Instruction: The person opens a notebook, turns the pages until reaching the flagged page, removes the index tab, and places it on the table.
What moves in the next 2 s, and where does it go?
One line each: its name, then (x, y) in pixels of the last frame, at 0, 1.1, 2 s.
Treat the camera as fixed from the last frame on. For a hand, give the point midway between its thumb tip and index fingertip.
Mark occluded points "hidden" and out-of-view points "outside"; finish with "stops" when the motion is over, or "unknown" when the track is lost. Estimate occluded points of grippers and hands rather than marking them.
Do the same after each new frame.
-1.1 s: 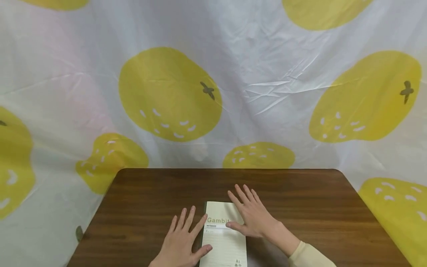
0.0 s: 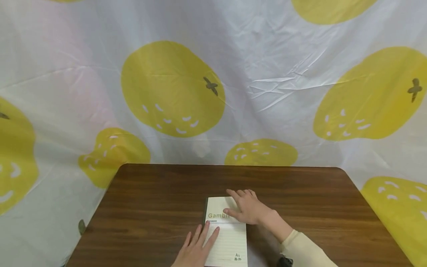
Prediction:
Gambit notebook with lined pages: (226, 231) (220, 231) (204, 230)
left hand: (223, 241) (212, 223) (186, 230)
right hand: (227, 196) (209, 180) (208, 208)

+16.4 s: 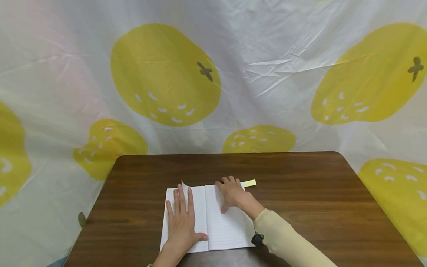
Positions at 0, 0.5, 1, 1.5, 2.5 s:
right hand: (221, 194) (222, 195) (228, 196) (235, 200) (245, 200)

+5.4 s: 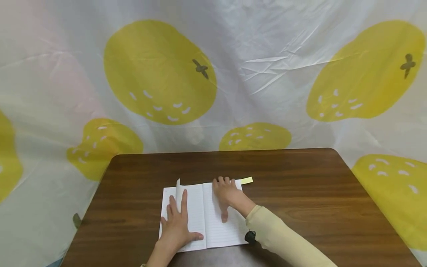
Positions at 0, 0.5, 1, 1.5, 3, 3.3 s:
left hand: (199, 208) (203, 212) (203, 215) (203, 215) (197, 199) (198, 201)
right hand: (222, 198) (220, 197) (224, 197) (231, 195) (228, 199) (217, 201)

